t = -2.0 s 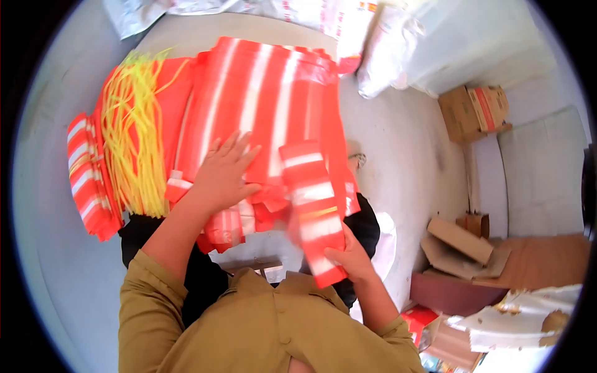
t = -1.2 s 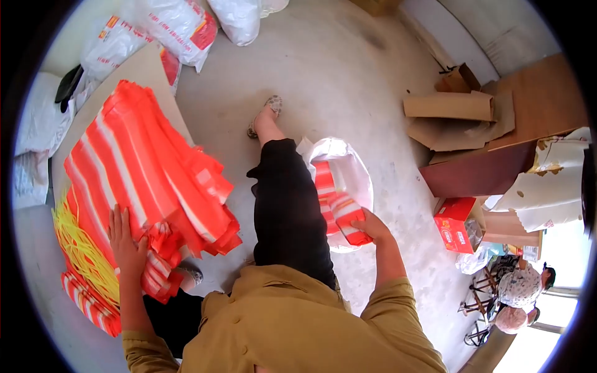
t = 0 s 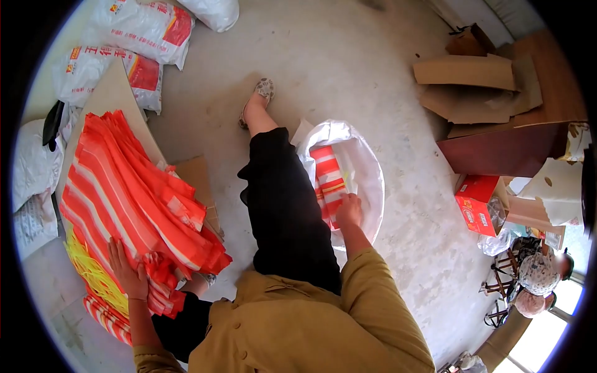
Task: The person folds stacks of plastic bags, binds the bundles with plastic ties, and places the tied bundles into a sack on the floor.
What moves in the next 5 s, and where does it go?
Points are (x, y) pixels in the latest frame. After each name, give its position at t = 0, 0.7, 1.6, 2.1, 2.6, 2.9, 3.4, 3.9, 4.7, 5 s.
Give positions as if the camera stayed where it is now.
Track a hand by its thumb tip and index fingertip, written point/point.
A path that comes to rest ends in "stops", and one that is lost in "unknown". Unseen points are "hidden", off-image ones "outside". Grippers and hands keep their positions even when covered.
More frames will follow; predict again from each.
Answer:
tied bundle of red-and-white striped bags: (330, 187) (334, 181) (336, 186) (336, 186) (335, 181) (333, 179) (335, 182) (339, 176) hidden hidden
right hand: (339, 206)/(342, 194) (318, 194)/(315, 184) (315, 203)/(313, 203) (316, 195)/(320, 189) (331, 193)/(346, 178) (329, 194)/(344, 171) (331, 203)/(335, 188) (350, 170)/(352, 164) (118, 224)/(105, 209) (113, 212)/(100, 197)

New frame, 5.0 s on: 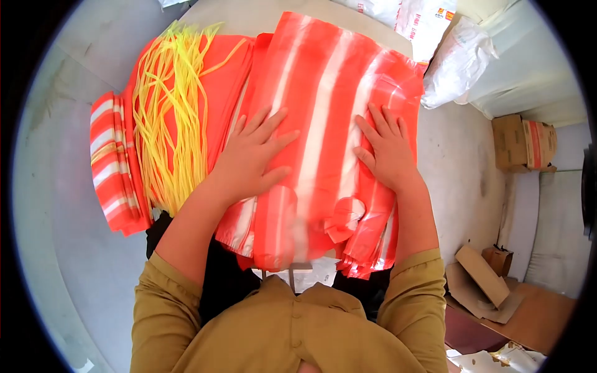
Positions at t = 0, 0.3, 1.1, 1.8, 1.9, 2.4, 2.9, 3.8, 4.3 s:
untied stack of red-and-white striped bags: (322, 135) (322, 135) (320, 147) (321, 146) (321, 146) (321, 146) (317, 147) (329, 146) (329, 137)
left hand: (282, 171)/(294, 134) (279, 171)/(290, 134) (236, 150)/(242, 136) (242, 165)/(238, 136) (245, 173)/(240, 140) (239, 206)/(229, 156) (231, 228)/(228, 174) (296, 214)/(307, 193) (308, 206)/(311, 200)
right hand: (358, 148)/(361, 118) (341, 204)/(341, 185) (337, 194)/(333, 188) (350, 185)/(347, 179) (349, 184)/(346, 179) (346, 186)/(344, 183) (323, 210)/(322, 205) (323, 219)/(324, 212) (323, 177)/(325, 168)

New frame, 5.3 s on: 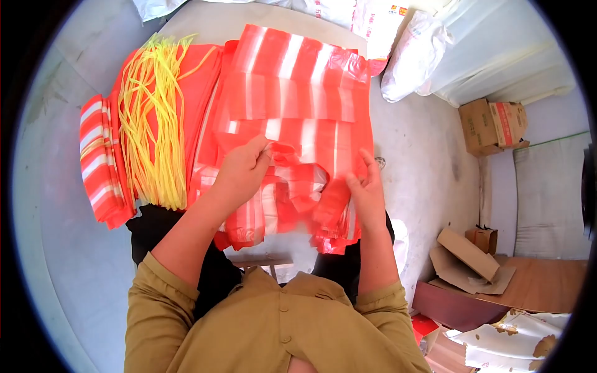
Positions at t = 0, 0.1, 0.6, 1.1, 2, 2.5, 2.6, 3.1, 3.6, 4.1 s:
untied stack of red-and-white striped bags: (294, 129) (294, 128) (292, 126) (285, 120) (286, 111) (284, 102) (284, 101) (284, 101) (278, 95) (284, 94)
left hand: (268, 153)/(260, 156) (269, 154)/(261, 158) (273, 172)/(275, 165) (273, 178)/(274, 171) (277, 169)/(277, 163) (278, 160)/(275, 156) (279, 160)/(275, 156) (280, 160)/(276, 156) (279, 162)/(276, 159) (278, 165)/(274, 161)
right hand: (349, 175)/(359, 152) (344, 193)/(354, 168) (336, 170)/(327, 159) (312, 154)/(304, 148) (290, 152)/(288, 138) (300, 123)/(294, 108) (299, 108)/(296, 94) (312, 80)/(305, 68) (264, 61)/(261, 39) (301, 87)/(292, 73)

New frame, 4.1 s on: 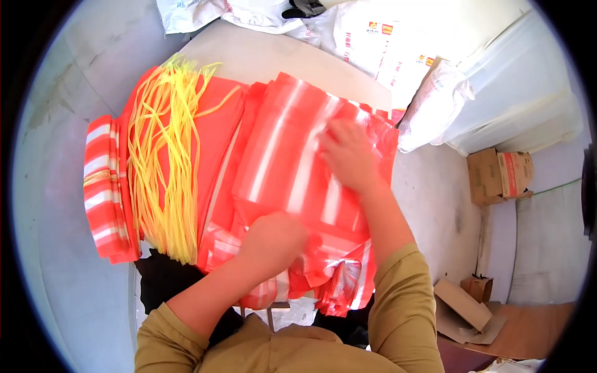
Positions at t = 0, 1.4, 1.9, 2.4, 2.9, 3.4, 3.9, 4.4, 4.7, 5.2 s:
untied stack of red-and-white striped bags: (311, 163) (316, 172) (316, 179) (312, 203) (314, 198) (317, 204) (315, 204) (319, 201) (318, 209) (315, 201)
left hand: (296, 240)/(294, 236) (289, 234)/(300, 220) (255, 221)/(268, 209) (256, 241)/(249, 235) (253, 222)/(244, 226) (253, 218)/(244, 227) (240, 226)/(240, 218) (242, 240)/(249, 220) (242, 240)/(247, 231) (248, 192)/(242, 196)
right hand: (327, 154)/(321, 138) (319, 245)/(314, 225) (334, 236)/(325, 219) (338, 239)/(339, 238) (351, 220)/(349, 212) (371, 241)/(373, 235) (374, 245)/(369, 239) (373, 249)/(373, 230) (383, 245)/(379, 234) (380, 200)/(379, 198)

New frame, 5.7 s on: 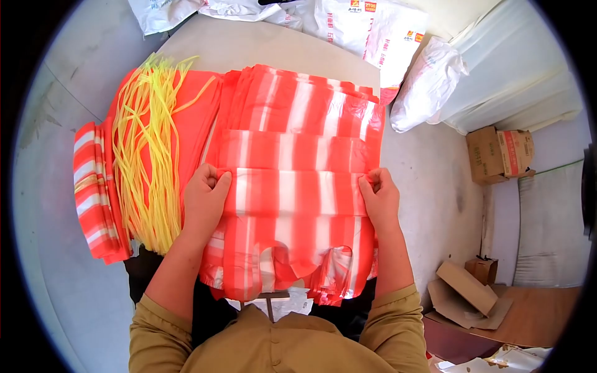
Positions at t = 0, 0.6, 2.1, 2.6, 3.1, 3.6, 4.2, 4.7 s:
untied stack of red-and-white striped bags: (295, 184) (287, 185) (296, 207) (299, 201) (295, 220) (295, 223) (285, 222) (283, 221)
left hand: (227, 173)/(221, 182) (248, 205)/(248, 171) (280, 228)/(292, 195) (253, 204)/(269, 185) (234, 218)/(235, 207) (240, 240)/(243, 204) (215, 238)/(227, 205) (216, 220)/(228, 204)
right hand: (363, 181)/(368, 178) (344, 213)/(330, 188) (314, 229)/(306, 199) (364, 222)/(352, 201) (375, 195)/(368, 184) (373, 198)/(369, 181) (364, 196)/(374, 179) (361, 196)/(369, 179)

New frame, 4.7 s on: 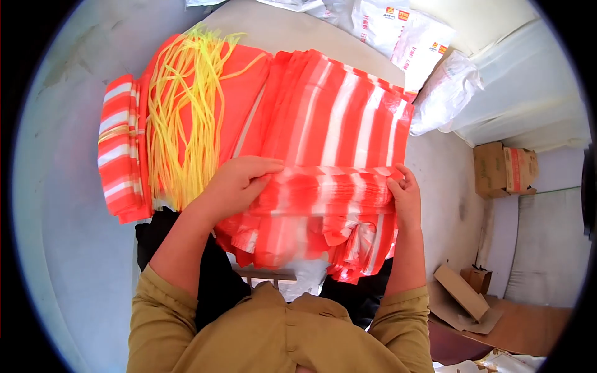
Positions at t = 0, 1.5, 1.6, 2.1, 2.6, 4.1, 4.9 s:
untied stack of red-and-white striped bags: (323, 191) (319, 191) (319, 190) (317, 188) (325, 188) (316, 190) (305, 190)
left hand: (264, 180)/(278, 166) (293, 201)/(314, 166) (291, 196)/(313, 165) (281, 179)/(297, 164) (274, 192)/(293, 179) (268, 201)/(270, 195) (266, 170)/(267, 160)
right hand: (389, 179)/(395, 166) (340, 189)/(330, 162) (340, 186)/(331, 164) (347, 187)/(339, 169) (379, 186)/(373, 169) (363, 199)/(362, 180) (316, 210)/(296, 186)

